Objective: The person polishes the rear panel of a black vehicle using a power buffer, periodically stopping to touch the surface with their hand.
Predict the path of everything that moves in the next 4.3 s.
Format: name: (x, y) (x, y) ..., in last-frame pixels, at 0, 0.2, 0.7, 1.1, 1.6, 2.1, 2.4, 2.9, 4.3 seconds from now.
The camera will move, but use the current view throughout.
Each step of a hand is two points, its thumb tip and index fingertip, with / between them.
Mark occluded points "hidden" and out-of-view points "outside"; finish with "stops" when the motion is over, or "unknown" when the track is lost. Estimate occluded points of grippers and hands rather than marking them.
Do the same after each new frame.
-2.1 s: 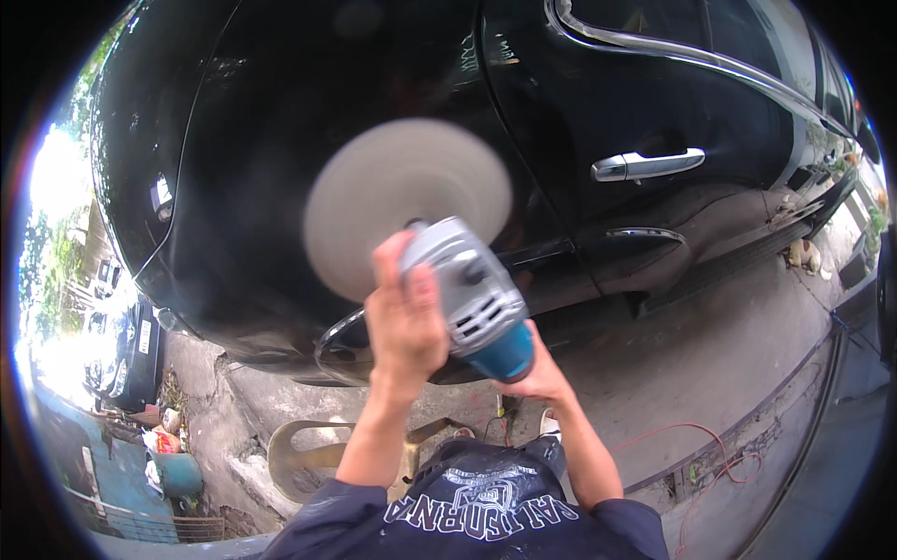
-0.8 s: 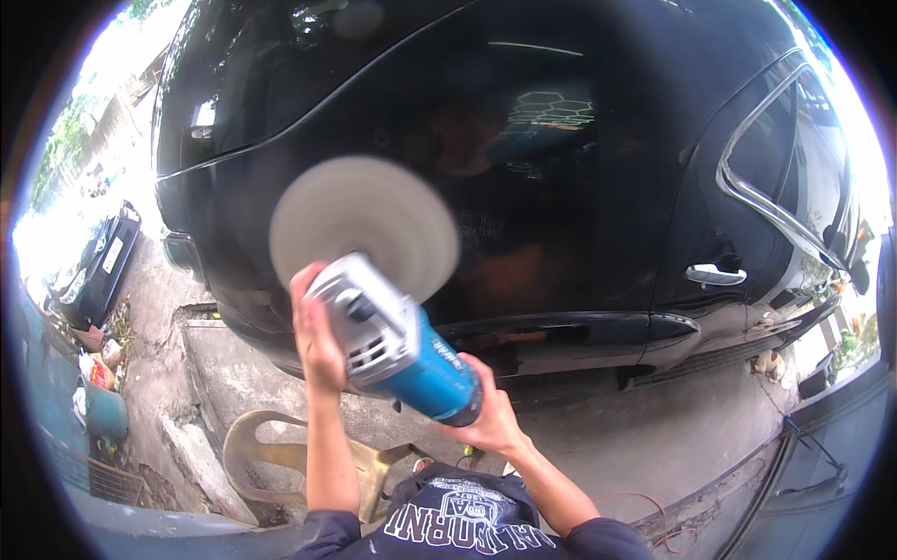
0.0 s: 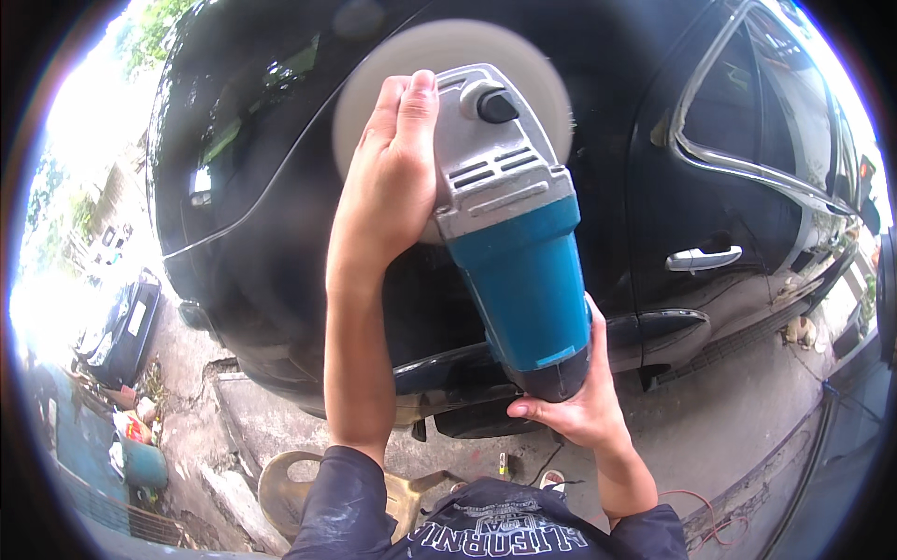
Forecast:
teal Makita power buffer with round pad: (498, 189) (439, 229) (352, 386) (558, 306) (400, 343) (304, 370) (512, 267) (426, 296) (457, 368)
left hand: (408, 86)/(426, 99) (341, 148)/(371, 143) (280, 379)/(293, 352) (522, 267)/(510, 245) (323, 323)/(329, 297) (231, 352)/(251, 325) (441, 222)/(439, 206) (355, 264)/(362, 239) (361, 361)/(378, 331)
right hand: (503, 418)/(570, 290) (480, 422)/(539, 303) (452, 446)/(446, 374) (528, 433)/(557, 384) (423, 446)/(449, 390) (401, 449)/(398, 376) (511, 429)/(534, 372) (463, 432)/(495, 358) (558, 437)/(551, 357)

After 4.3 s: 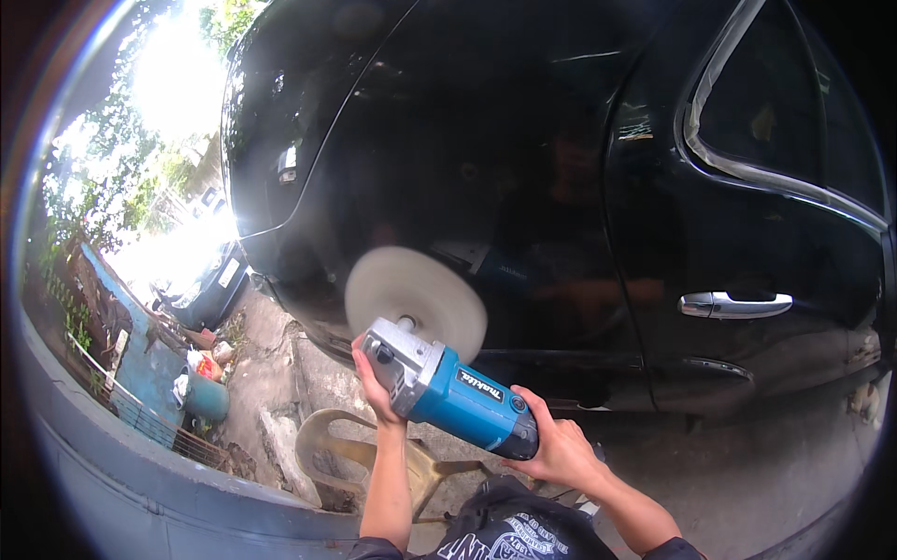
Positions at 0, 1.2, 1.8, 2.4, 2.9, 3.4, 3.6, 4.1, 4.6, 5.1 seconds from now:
teal Makita power buffer with round pad: (423, 372) (340, 388) (442, 363) (318, 363) (372, 370) (333, 378) (343, 380) (331, 380) (409, 367) (397, 360)
left hand: (348, 350)/(371, 327) (305, 381)/(316, 367) (372, 331)/(389, 311) (274, 348)/(288, 331) (340, 377)/(345, 346) (313, 384)/(320, 358) (325, 389)/(329, 360) (312, 386)/(318, 360) (389, 387)/(395, 353) (386, 383)/(390, 349)
right hand: (508, 463)/(521, 384) (396, 435)/(390, 387) (411, 426)/(439, 407) (352, 422)/(367, 381) (350, 415)/(366, 391) (344, 421)/(364, 387) (344, 418)/(366, 386) (346, 421)/(364, 388) (349, 410)/(362, 387) (355, 405)/(373, 376)

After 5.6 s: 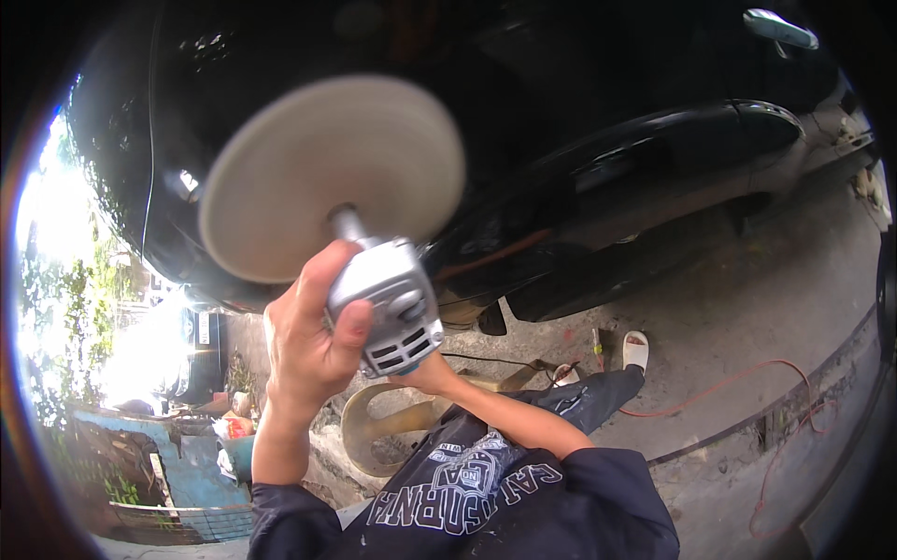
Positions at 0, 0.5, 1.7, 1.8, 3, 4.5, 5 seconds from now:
teal Makita power buffer with round pad: (378, 284) (589, 157) (603, 144) (614, 147) (316, 308) (371, 348) (284, 351)
left hand: (376, 301)/(354, 241) (697, 143)/(646, 80) (692, 122)/(632, 68) (697, 122)/(638, 69) (219, 304)/(239, 262) (318, 367)/(335, 327) (245, 363)/(263, 320)
right hand: (384, 375)/(384, 318) (398, 328)/(404, 286) (445, 343)/(443, 296) (447, 343)/(444, 295) (404, 382)/(402, 304) (473, 389)/(435, 303) (372, 412)/(330, 312)

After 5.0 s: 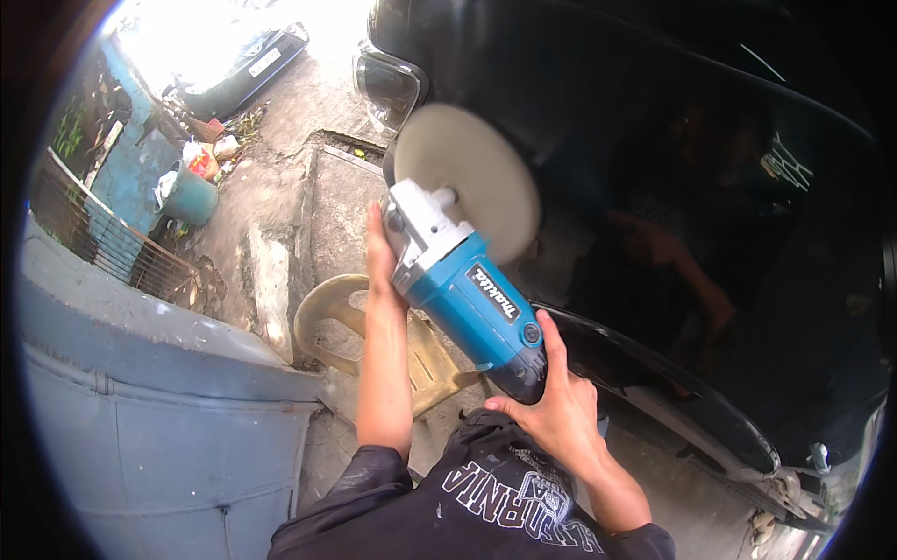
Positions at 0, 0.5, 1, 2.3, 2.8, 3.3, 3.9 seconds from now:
teal Makita power buffer with round pad: (448, 263) (449, 254) (456, 290) (705, 350) (740, 357) (516, 325) (540, 324)
left hand: (369, 205)/(430, 189) (367, 187)/(426, 176) (384, 235)/(432, 227) (727, 301)/(712, 253) (755, 456)/(719, 309) (448, 334)/(440, 275) (455, 325)/(458, 245)
right hand: (490, 403)/(552, 310) (500, 400)/(552, 316) (502, 411)/(543, 336) (630, 474)/(702, 417) (642, 471)/(718, 419) (551, 438)/(592, 368) (571, 455)/(618, 373)

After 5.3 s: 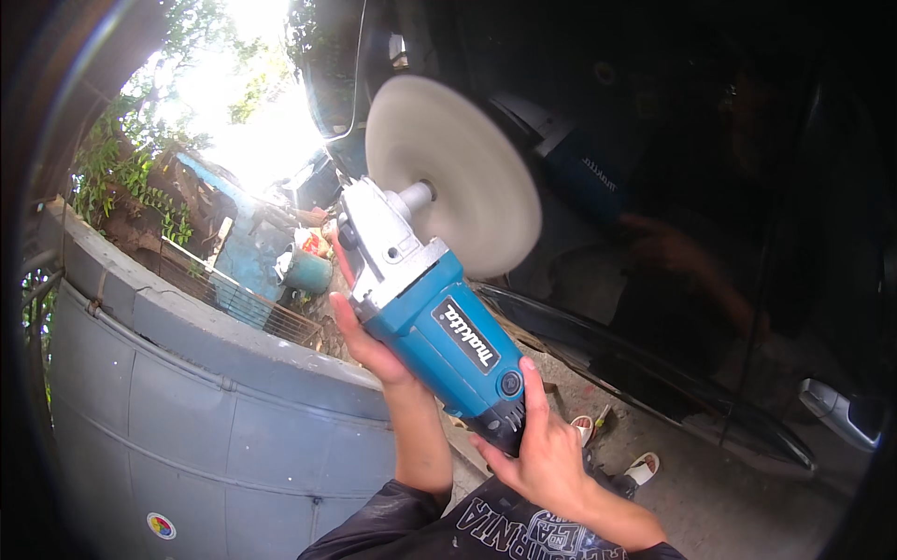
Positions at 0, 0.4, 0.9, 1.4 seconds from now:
teal Makita power buffer with round pad: (421, 280) (426, 297) (425, 266) (415, 245)
left hand: (325, 294)/(350, 226) (355, 312)/(379, 253) (324, 277)/(364, 214) (312, 271)/(352, 214)

